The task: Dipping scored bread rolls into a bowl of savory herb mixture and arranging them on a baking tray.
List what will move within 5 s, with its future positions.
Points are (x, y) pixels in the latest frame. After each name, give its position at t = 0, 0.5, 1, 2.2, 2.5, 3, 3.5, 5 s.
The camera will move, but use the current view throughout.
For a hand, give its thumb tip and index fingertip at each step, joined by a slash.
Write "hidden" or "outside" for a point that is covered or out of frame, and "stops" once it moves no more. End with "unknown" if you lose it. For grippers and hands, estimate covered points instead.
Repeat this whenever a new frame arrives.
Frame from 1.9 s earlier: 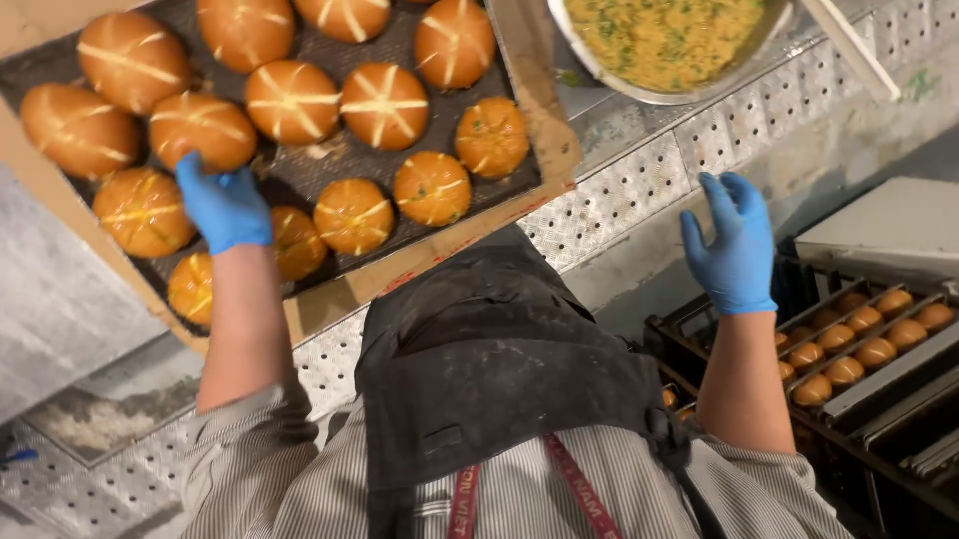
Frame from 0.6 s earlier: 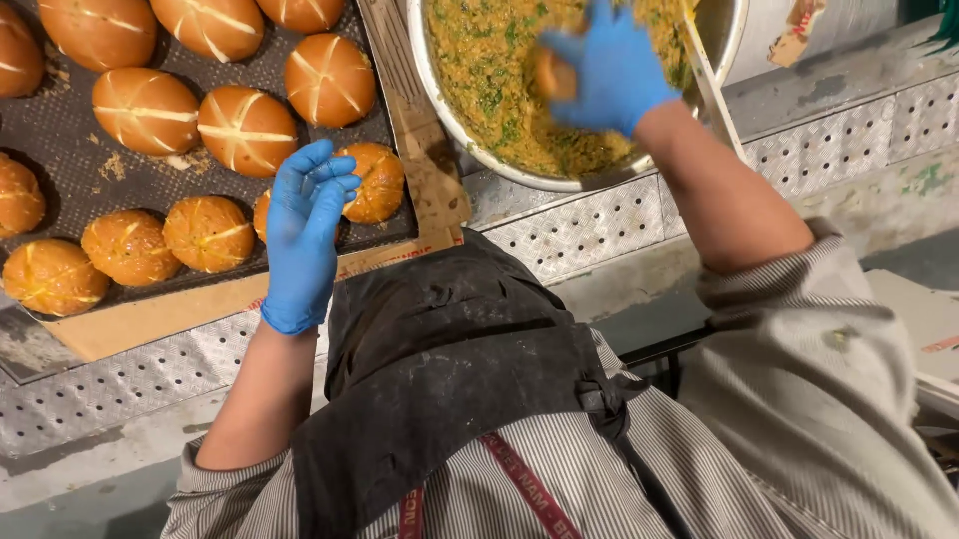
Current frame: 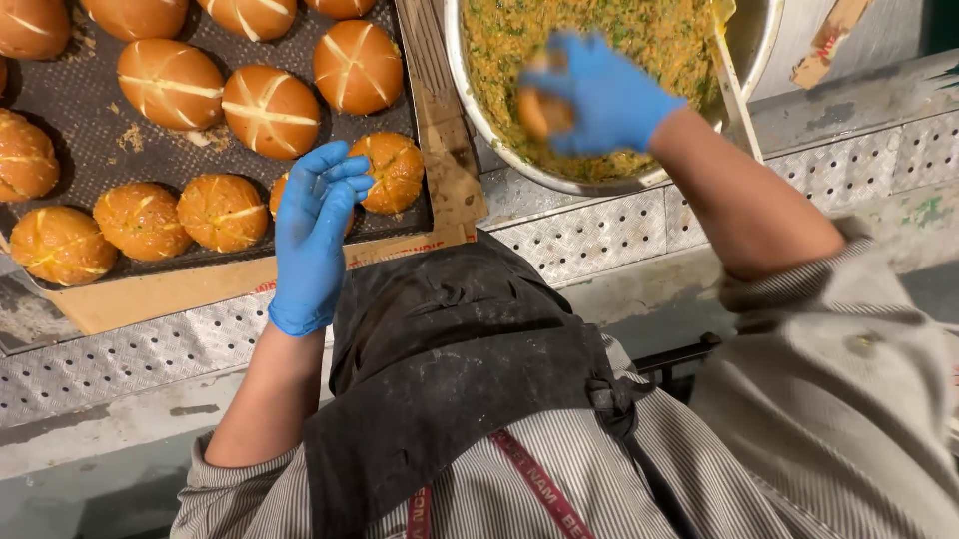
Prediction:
scored bread roll: (551, 99) (559, 54) hidden (558, 107) (723, 42) (708, 106) (611, 138) (92, 152)
scored bread roll: (171, 84) (171, 84) (171, 84) (171, 84) (171, 84) (171, 84) (171, 84) (213, 93)
left hand: (347, 188)/(342, 149) (350, 191)/(348, 156) (332, 199)/(330, 162) (356, 196)/(354, 157) (342, 200)/(343, 162) (351, 194)/(353, 157) (258, 242)/(259, 206) outside
right hand: (551, 138)/(530, 73) (558, 80)/(556, 37) unknown

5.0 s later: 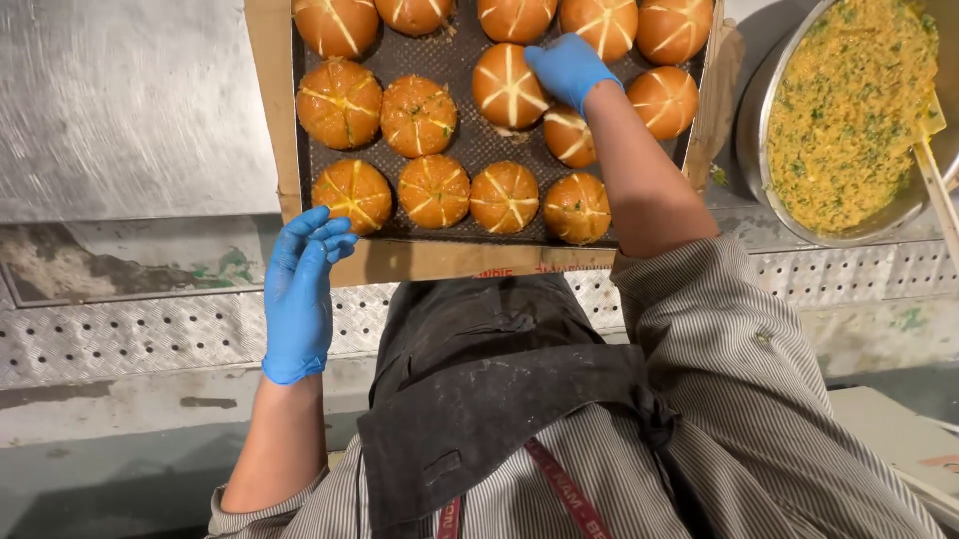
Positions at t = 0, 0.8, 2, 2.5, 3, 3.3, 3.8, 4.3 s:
scored bread roll: (509, 85) (713, 131) (858, 135) (878, 84) (871, 69) (868, 172) (860, 152) outside
left hand: (321, 243)/(324, 211) (443, 208)/(449, 178) (765, 229)/(757, 198) (769, 228)/(761, 197) (778, 223)/(774, 194) (769, 222)/(762, 193) (774, 229)/(763, 200) (756, 222)/(752, 193)
right hand: (531, 54)/(544, 65) (740, 108)/(691, 88) (828, 157)/(832, 96) (833, 119)/(839, 72) (827, 84)/(827, 73) (839, 197)/(818, 150) (833, 176)/(818, 138) outside

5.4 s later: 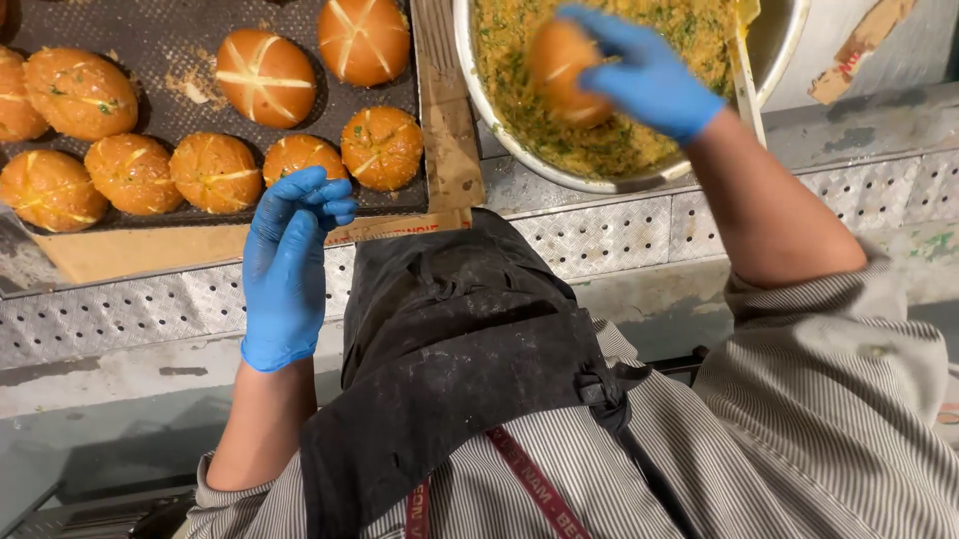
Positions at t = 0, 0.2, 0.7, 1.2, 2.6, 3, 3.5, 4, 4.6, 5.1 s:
scored bread roll: (571, 70) (668, 32) (613, 26) (585, 64) (603, 137) (507, 166) (282, 48) (160, 83) stops
scored bread roll: (265, 76) (265, 76) (265, 76) (265, 76) (265, 76) (240, 45) outside outside (265, 181) (671, 88)
left hand: (307, 215)/(316, 176) (301, 219)/(307, 181) (321, 212)/(330, 174) (293, 233)/(301, 195) (247, 75)/(253, 78) (254, 43)/(262, 36) (23, 111)/(12, 62) outside (62, 164)/(59, 115) (204, 148)/(214, 108)
right hand: (588, 88)/(568, 30) (708, 9)/outside (625, 25)/outside (617, 55)/(584, 20) (605, 159)/(605, 112) (532, 195)/(522, 135) (289, 56)/(281, 16) (155, 64)/(176, 36) (406, 157)/(313, 95) (687, 90)/outside

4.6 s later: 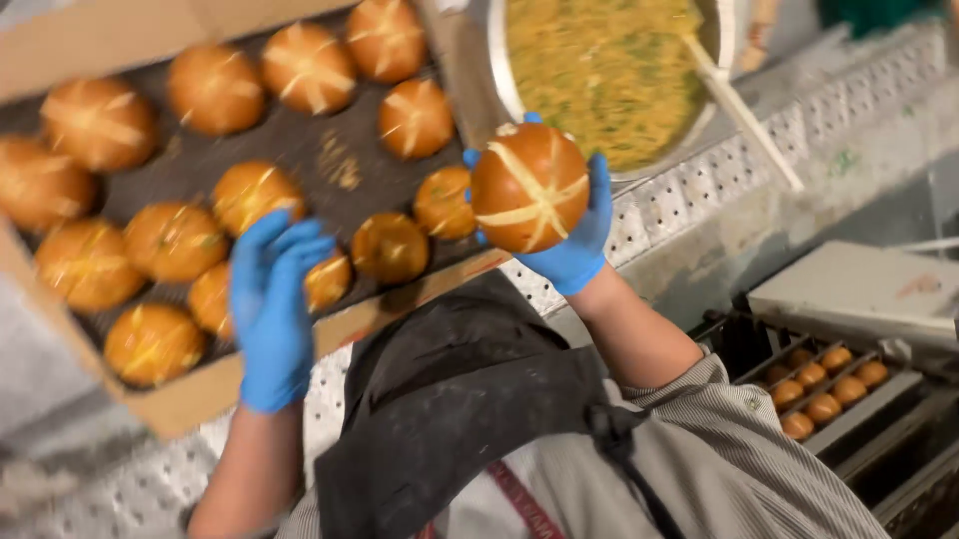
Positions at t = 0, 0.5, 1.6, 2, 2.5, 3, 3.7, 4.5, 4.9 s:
scored bread roll: (529, 187) (733, 54) outside (626, 56) (615, 91) (641, 98) (650, 67) (626, 50) outside
left hand: (297, 255)/(285, 215) (416, 201)/(407, 172) (496, 218)/(485, 189) (483, 236)/(472, 205) (493, 231)/(483, 203) (486, 234)/(478, 206) (488, 238)/(479, 209) (508, 225)/(499, 195) (464, 275)/(455, 248)
right hand: (605, 144)/(520, 124) (744, 52)/outside (590, 8)/outside (627, 91)/(597, 37) (619, 111)/(586, 67) (646, 125)/(615, 79) (660, 96)/(619, 47) (624, 78)/(605, 23) outside

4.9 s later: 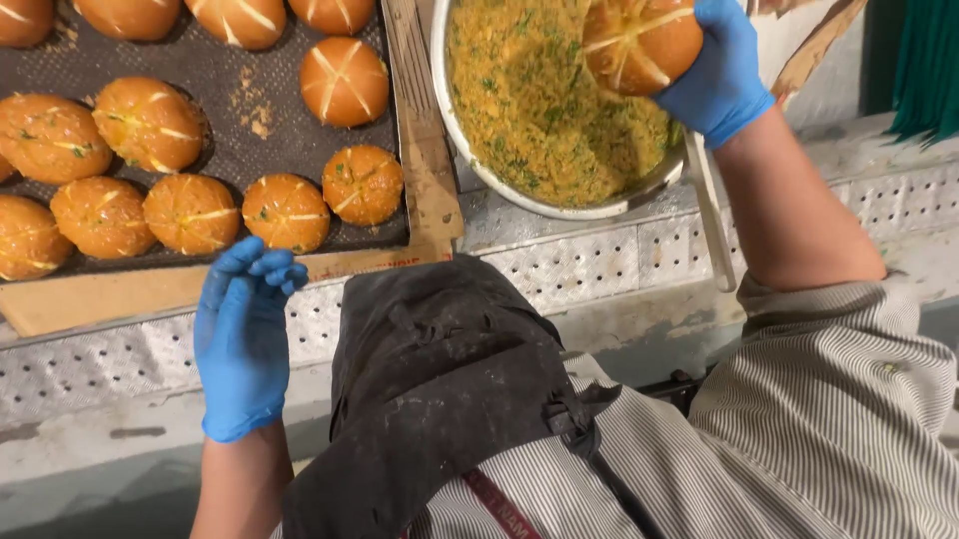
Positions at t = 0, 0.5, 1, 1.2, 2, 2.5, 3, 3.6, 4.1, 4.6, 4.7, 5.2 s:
scored bread roll: (643, 40) (298, 81) (229, 138) stops
scored bread roll: (343, 81) (343, 81) (343, 81) (333, 94) (325, 135) (610, 193) (582, 136) (527, 82) (557, 32) outside (506, 52) (556, 62)
left hand: (238, 280)/(250, 245) (178, 295)/(192, 255) (14, 330)/(41, 292) outside/(16, 275) (88, 226)/(134, 199) (224, 246)/(253, 216) (303, 242)/(321, 211) (335, 222)/(352, 194) (316, 233)/(331, 203) (333, 230)/(347, 199) (341, 232)/(356, 200) (303, 254)/(317, 222)
right hand: (678, 12)/outside (307, 51)/(286, 44) (286, 54)/(281, 30) (365, 36)/(375, 27) (412, 84)/(372, 62) (648, 192)/(622, 119) (572, 180)/(545, 115) (521, 137)/(499, 74) (544, 83)/(545, 29) (547, 41)/outside (501, 102)/(487, 36) (557, 82)/(563, 53)

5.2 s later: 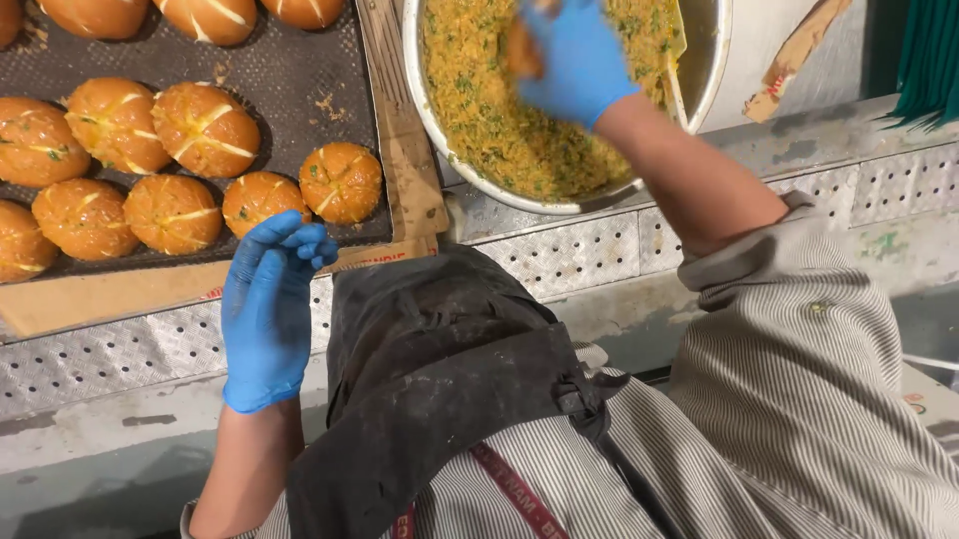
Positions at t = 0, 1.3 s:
scored bread roll: (532, 45) (326, 102)
left hand: (271, 254)/(285, 220) (190, 281)/(209, 246)
right hand: (538, 66)/(543, 36) (351, 73)/(316, 71)

